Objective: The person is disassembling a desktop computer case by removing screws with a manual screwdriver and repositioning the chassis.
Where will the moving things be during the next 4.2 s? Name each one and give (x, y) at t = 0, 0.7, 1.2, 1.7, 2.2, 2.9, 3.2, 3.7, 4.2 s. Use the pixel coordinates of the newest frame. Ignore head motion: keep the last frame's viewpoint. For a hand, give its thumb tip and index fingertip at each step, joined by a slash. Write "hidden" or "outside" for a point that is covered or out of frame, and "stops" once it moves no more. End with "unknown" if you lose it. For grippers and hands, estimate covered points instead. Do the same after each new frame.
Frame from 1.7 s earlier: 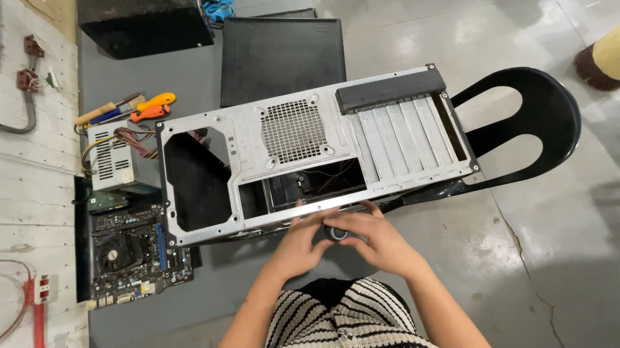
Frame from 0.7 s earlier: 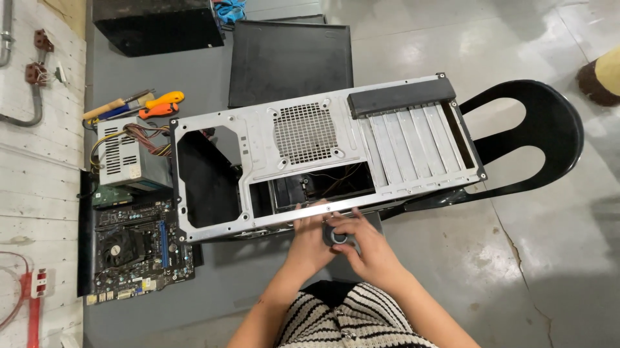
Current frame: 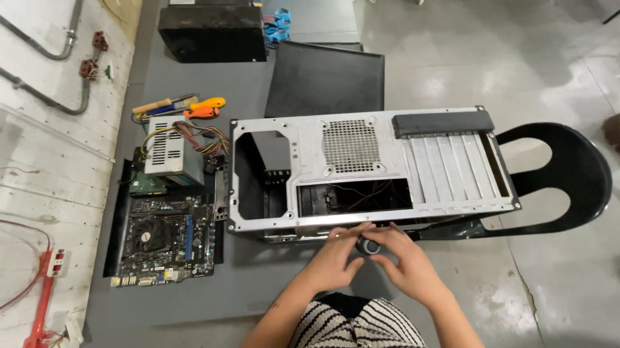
blue and grey screwdriver: (368, 245) (370, 249) (370, 247) (363, 244) (380, 242) (408, 259) (401, 258) (382, 261) (374, 289)
left hand: (365, 260)/(373, 227) (370, 258)/(375, 227) (370, 256)/(373, 231) (367, 257)/(360, 237) (337, 272)/(341, 266) (351, 239)/(351, 236) (355, 246)/(357, 242) (272, 280)/(270, 280) (220, 187)/(213, 185)
right hand: (371, 256)/(363, 236) (360, 264)/(372, 227) (367, 266)/(369, 230) (371, 257)/(378, 226) (374, 252)/(382, 228) (413, 273)/(424, 249) (406, 272)/(414, 248) (386, 268)/(395, 248) (376, 283)/(389, 259)

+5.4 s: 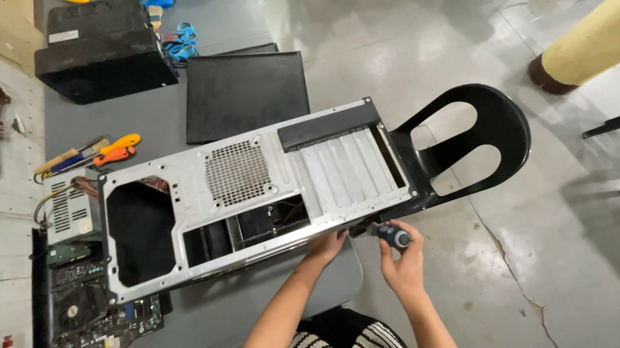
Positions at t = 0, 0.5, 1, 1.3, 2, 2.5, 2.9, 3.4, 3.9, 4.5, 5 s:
blue and grey screwdriver: (387, 233) (384, 234) (386, 233) (380, 230) (373, 235) (358, 262) (357, 263) (356, 257) stops
open metal computer case: (254, 198) (254, 198) (254, 198) (254, 198) (251, 194) (254, 187) (248, 200) (257, 219) (256, 214) (237, 213) (225, 208)
left hand: (347, 230)/(340, 222) (347, 228)/(340, 218) (348, 229)/(339, 217) (348, 229)/(338, 213) (345, 233)/(335, 222) (338, 245)/(337, 247) (343, 282)/(349, 272) (352, 268)/(355, 238) (354, 261)/(368, 243) (352, 265)/(364, 247) (354, 262)/(363, 239)
right hand: (383, 242)/(399, 225) (379, 244)/(393, 225) (383, 243)/(397, 224) (378, 240)/(385, 221) (366, 246)/(383, 228) (357, 274)/(367, 251) (359, 271)/(358, 258) (359, 266)/(357, 251) (365, 270)/(364, 249) (358, 269)/(366, 257) (365, 266)/(350, 251)

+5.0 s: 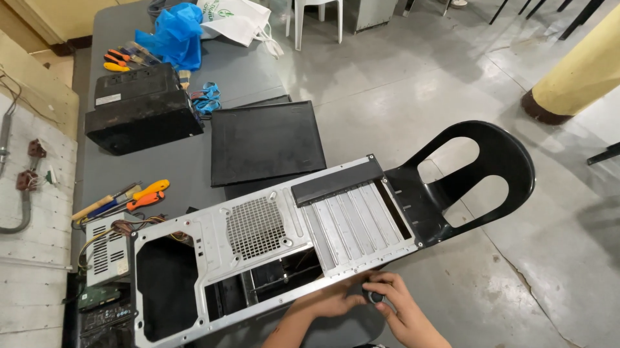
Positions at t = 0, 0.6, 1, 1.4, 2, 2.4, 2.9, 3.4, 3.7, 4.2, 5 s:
blue and grey screwdriver: (372, 293) (377, 285) (372, 288) (377, 284) (371, 282) (374, 285) (374, 279) (373, 278) (378, 273) (366, 266) (378, 265)
left hand: (368, 296)/(375, 273) (370, 299)/(378, 272) (378, 294)/(373, 270) (373, 296)/(377, 268) (377, 291)/(380, 278) (378, 297)/(379, 265) (373, 289)/(372, 266) (377, 287)/(375, 262) (371, 280)/(374, 253) (374, 282)/(383, 255) (369, 268)/(379, 250)
right hand: (379, 300)/(363, 286) (384, 296)/(384, 279) (379, 301)/(367, 276) (382, 294)/(379, 276) (386, 295)/(379, 273) (376, 291)/(367, 281) (389, 296)/(364, 286) (367, 290)/(372, 271) (385, 284)/(373, 269) (371, 296)/(371, 264) (387, 281)/(377, 263)

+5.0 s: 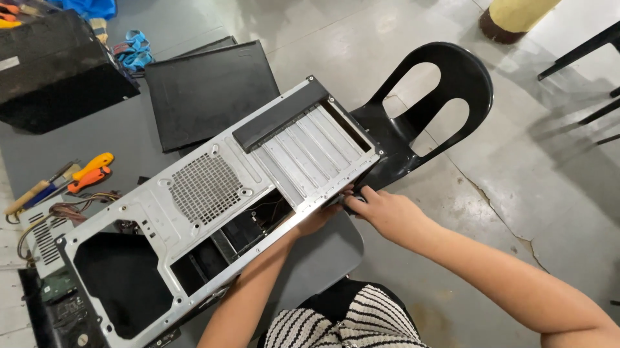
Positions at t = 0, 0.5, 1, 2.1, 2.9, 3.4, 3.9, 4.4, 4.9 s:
left hand: (343, 207)/(351, 187) (357, 217)/(355, 191) (354, 220)/(356, 186) (362, 211)/(360, 187) (361, 220)/(352, 197) (368, 213)/(358, 185) (364, 216)/(360, 194) (365, 221)/(359, 187) (362, 215)/(351, 188)
right hand: (361, 215)/(350, 199) (349, 225)/(351, 193) (372, 206)/(350, 209) (370, 209)/(354, 201) (351, 224)/(364, 198) (367, 226)/(361, 205) (360, 227)/(350, 202) (359, 223)/(348, 199) (348, 222)/(355, 190)

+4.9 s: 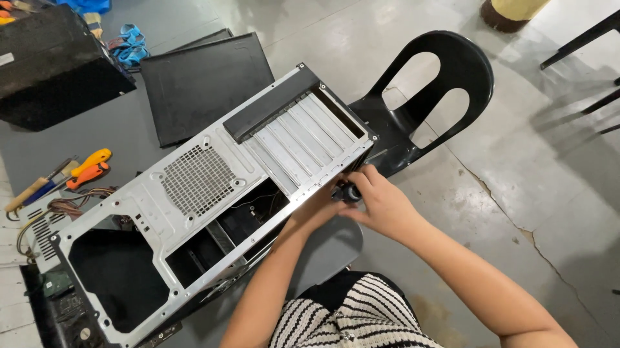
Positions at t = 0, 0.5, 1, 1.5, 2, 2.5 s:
blue and grey screwdriver: (348, 192) (350, 190) (382, 196) (380, 225) (332, 248) (338, 251)
left hand: (357, 206)/(346, 179) (351, 201)/(348, 174) (320, 253)/(325, 248) (317, 253)/(323, 251) (160, 306)/(161, 305) (134, 242)/(121, 238)
right hand: (341, 213)/(348, 180) (345, 203)/(351, 180) (384, 206)/(392, 183) (406, 216)/(411, 198) (347, 238)/(350, 244) (342, 243)/(346, 235)

